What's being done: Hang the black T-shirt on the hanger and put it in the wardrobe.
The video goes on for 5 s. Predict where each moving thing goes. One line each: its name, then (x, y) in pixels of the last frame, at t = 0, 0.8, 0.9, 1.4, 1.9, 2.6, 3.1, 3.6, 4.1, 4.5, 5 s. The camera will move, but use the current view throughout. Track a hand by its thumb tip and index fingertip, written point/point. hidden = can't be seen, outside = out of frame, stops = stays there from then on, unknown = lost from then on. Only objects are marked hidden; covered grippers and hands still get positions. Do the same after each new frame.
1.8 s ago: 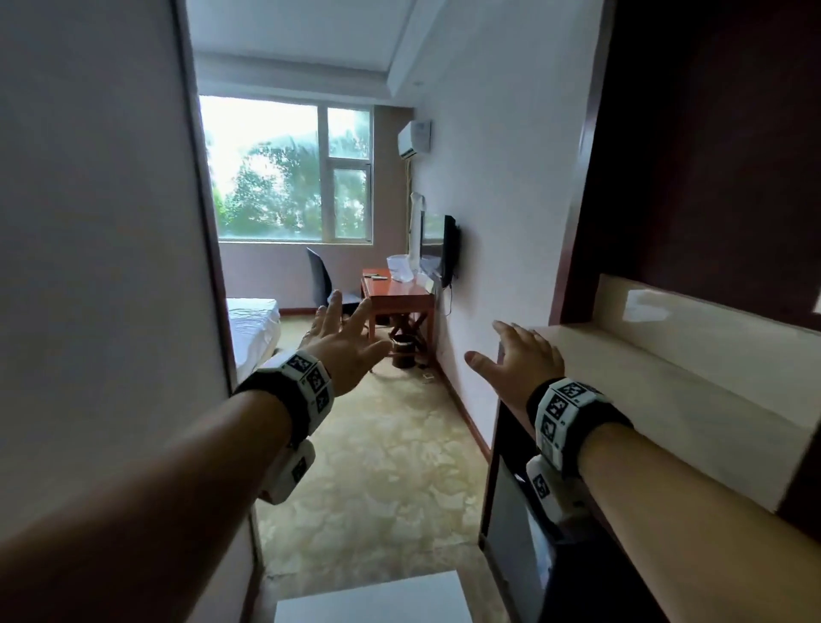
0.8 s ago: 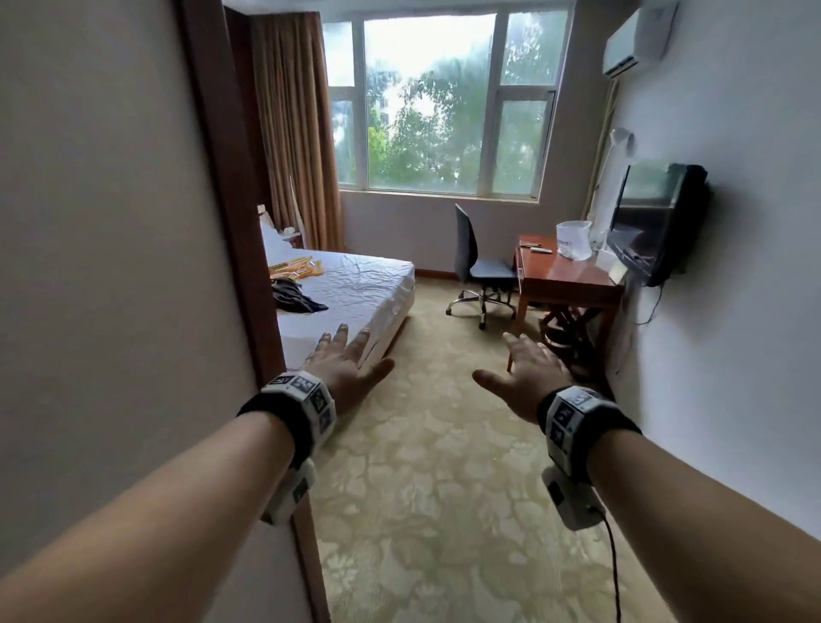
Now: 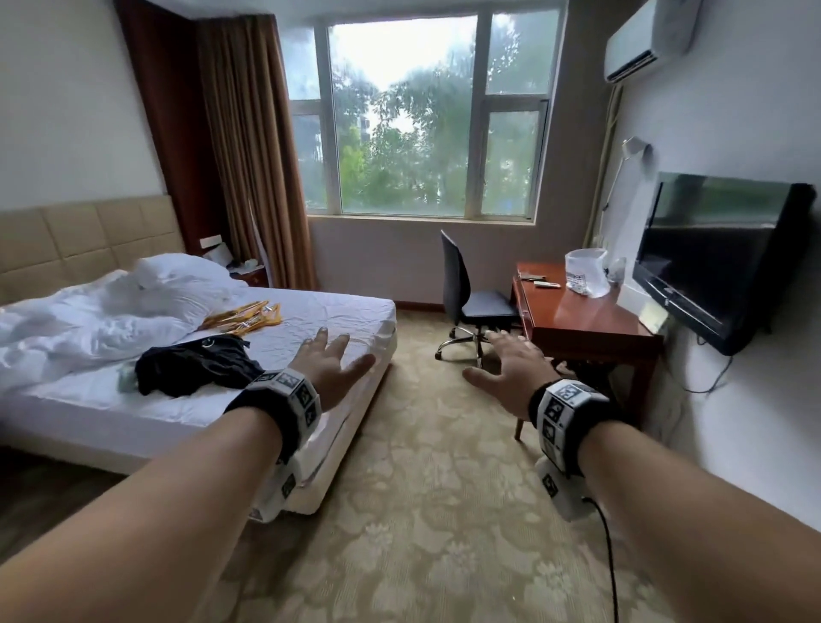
black T-shirt with smiley face: (195, 366) (195, 366) (195, 366) (195, 366) (195, 366) (195, 366) (219, 368) (222, 342) (265, 284) (292, 283) (319, 259)
left hand: (372, 356)/(343, 332) (293, 291)/(270, 290) (297, 284)/(277, 282) (292, 292)/(273, 291) (252, 304)/(257, 307) (263, 368)/(264, 372) (270, 371)/(271, 369) (272, 325)/(270, 325) (268, 241)/(267, 241) (280, 207)/(283, 207) (320, 195)/(322, 196)
right hand: (464, 367)/(488, 332) (355, 286)/(363, 270) (356, 277)/(364, 263) (340, 273)/(344, 266) (304, 286)/(302, 282) (287, 334)/(285, 336) (296, 347)/(296, 350) (290, 335)/(285, 336) (265, 273)/(262, 278) (290, 249)/(286, 251) (333, 227)/(339, 235)

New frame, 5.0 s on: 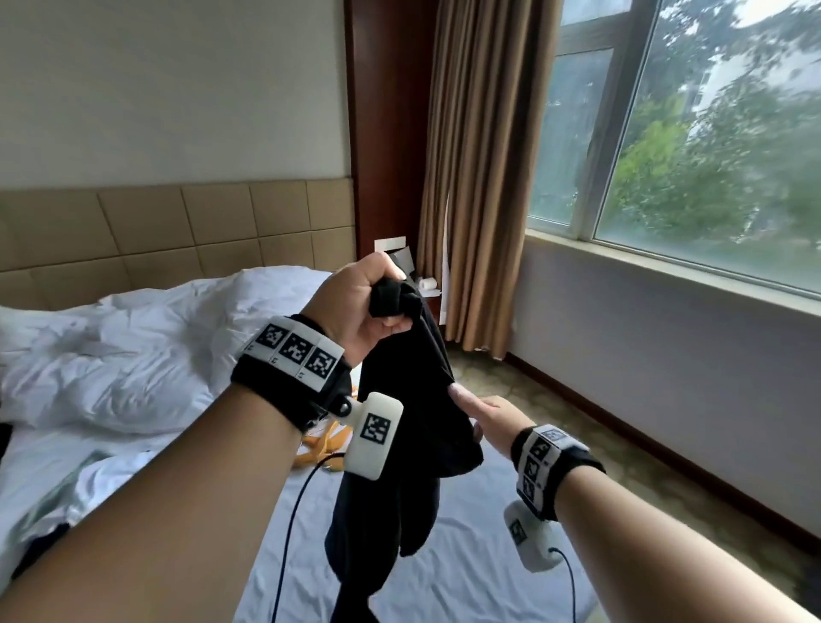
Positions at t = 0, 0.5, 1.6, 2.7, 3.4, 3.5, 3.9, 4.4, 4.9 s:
black T-shirt with smiley face: (408, 430) (404, 440) (446, 455) (324, 513) (280, 487) (274, 485) (290, 464) (256, 559) (228, 569)
left hand: (399, 280)/(397, 288) (381, 282)/(383, 292) (442, 367)/(441, 374) (315, 393)/(298, 385) (228, 389)/(194, 398) (245, 390)/(221, 394) (211, 438)/(227, 440) (245, 442)/(251, 443) (98, 520)/(119, 507)
right hand: (448, 390)/(454, 435) (466, 494)/(464, 485) (484, 383)/(471, 370) (355, 379)/(351, 386) (300, 331)/(292, 334) (295, 331)/(288, 331) (305, 323)/(296, 331) (232, 485)/(234, 466) (275, 466)/(282, 466)

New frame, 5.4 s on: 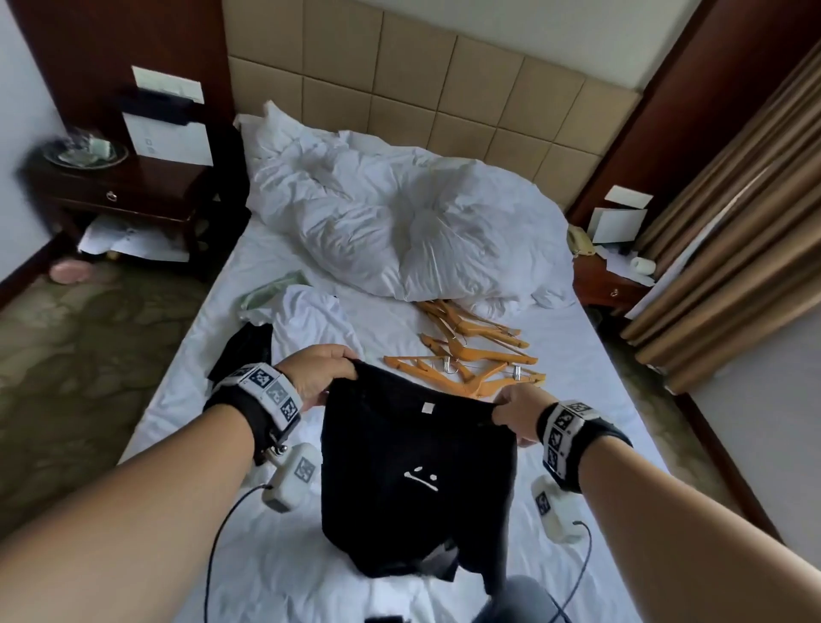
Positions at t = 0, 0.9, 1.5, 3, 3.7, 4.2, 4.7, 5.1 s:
black T-shirt with smiley face: (413, 469) (458, 425) (449, 433) (454, 429) (458, 414) (447, 429) (448, 421) (468, 369)
wooden hanger with metal clips: (475, 385) (475, 385) (465, 394) (488, 405) (540, 316) (553, 336) (543, 284) (608, 224)
left hand: (357, 380)/(360, 374) (437, 355)/(430, 365) (424, 374)/(418, 391) (434, 371)/(431, 387) (449, 320)/(438, 336) (453, 337)/(434, 344) (433, 315)/(417, 326) (481, 242)/(464, 248)
right hand: (495, 416)/(495, 418) (502, 390)/(496, 377) (468, 405)/(463, 391) (492, 415)/(483, 403) (535, 312)/(533, 317) (558, 329)/(547, 340) (547, 276)/(525, 289) (620, 218)/(580, 226)

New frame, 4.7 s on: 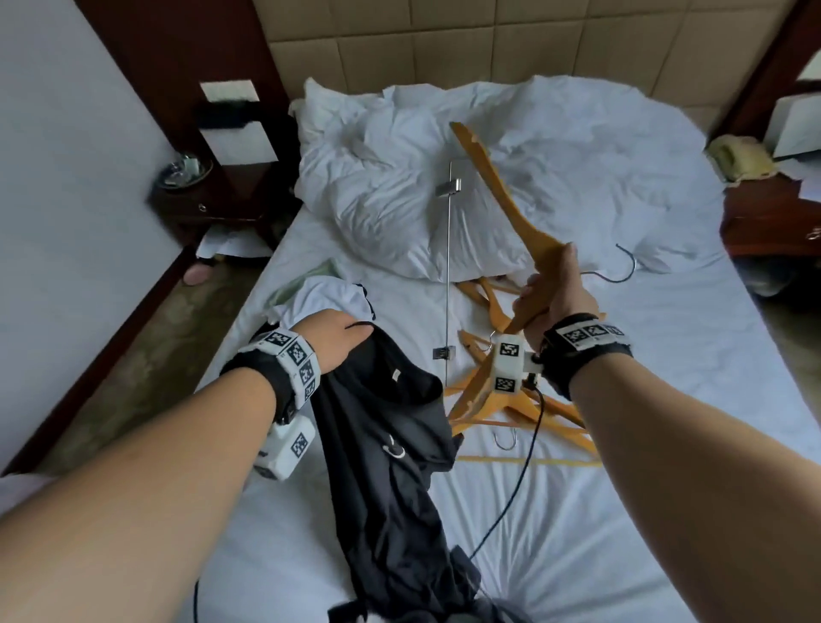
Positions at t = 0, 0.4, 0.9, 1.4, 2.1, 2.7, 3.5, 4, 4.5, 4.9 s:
black T-shirt with smiley face: (385, 469) (345, 420) (278, 398) (204, 440) (203, 405) (203, 402) (254, 389) (280, 399) (319, 383) (336, 399)
wooden hanger with metal clips: (549, 261) (582, 140) outside outside outside outside (376, 153) (382, 167) (392, 186) (339, 240)
left hand: (368, 321)/(358, 335) (331, 221)/(339, 232) (217, 112)/(258, 142) (198, 228)/(239, 220) (121, 128)/(157, 106) (97, 115)/(140, 86) (63, 125)/(106, 144) (96, 145)/(119, 181) (98, 169)/(141, 171) (237, 225)/(267, 235)
right hand: (565, 245)/(534, 268) (636, 116)/(551, 154) outside outside outside outside (385, 99)/(394, 145) (378, 107)/(409, 162) (393, 135)/(426, 181) (332, 194)/(373, 240)

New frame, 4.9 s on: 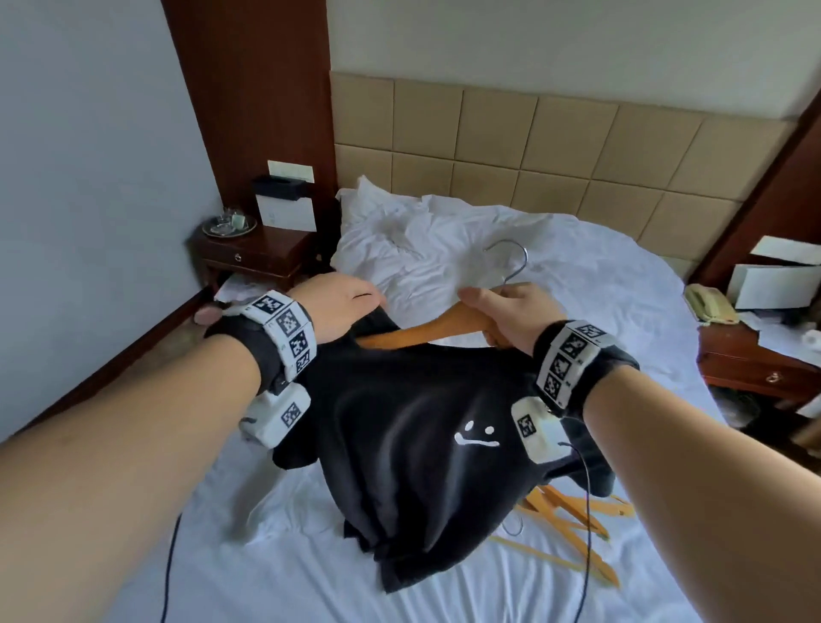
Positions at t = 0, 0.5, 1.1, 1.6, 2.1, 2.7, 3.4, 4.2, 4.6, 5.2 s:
black T-shirt with smiley face: (423, 443) (392, 436) (45, 483) outside hidden hidden hidden hidden hidden hidden
wooden hanger with metal clips: (468, 319) (369, 312) outside outside hidden hidden hidden hidden hidden hidden
left hand: (377, 293)/(389, 303) (365, 350)/(337, 355) outside outside unknown
right hand: (463, 286)/(478, 322) (354, 286)/(384, 309) (217, 224)/(243, 211) outside outside unknown

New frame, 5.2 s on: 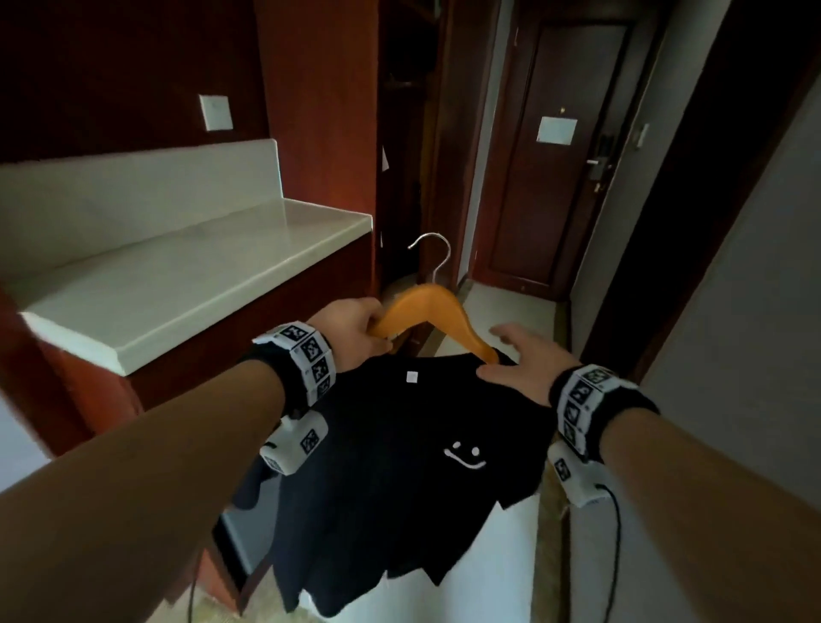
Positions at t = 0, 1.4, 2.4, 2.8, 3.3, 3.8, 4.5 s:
black T-shirt with smiley face: (391, 469) (507, 250) (453, 188) (418, 166) (392, 152) (379, 143) (370, 150)
wooden hanger with metal clips: (427, 304) (520, 176) (443, 126) (410, 106) (380, 94) (361, 87) (348, 96)
left hand: (391, 342)/(378, 333) (489, 197)/(468, 207) (423, 149)/(413, 155) (392, 126)/(380, 131) (372, 111)/(356, 118) (354, 111)/(344, 115) (345, 121)/(339, 124)
right hand: (479, 368)/(490, 338) (551, 207)/(562, 220) (468, 146)/(473, 157) (433, 124)/(436, 134) (401, 113)/(399, 118) (379, 105)/(380, 115) (370, 114)/(364, 119)

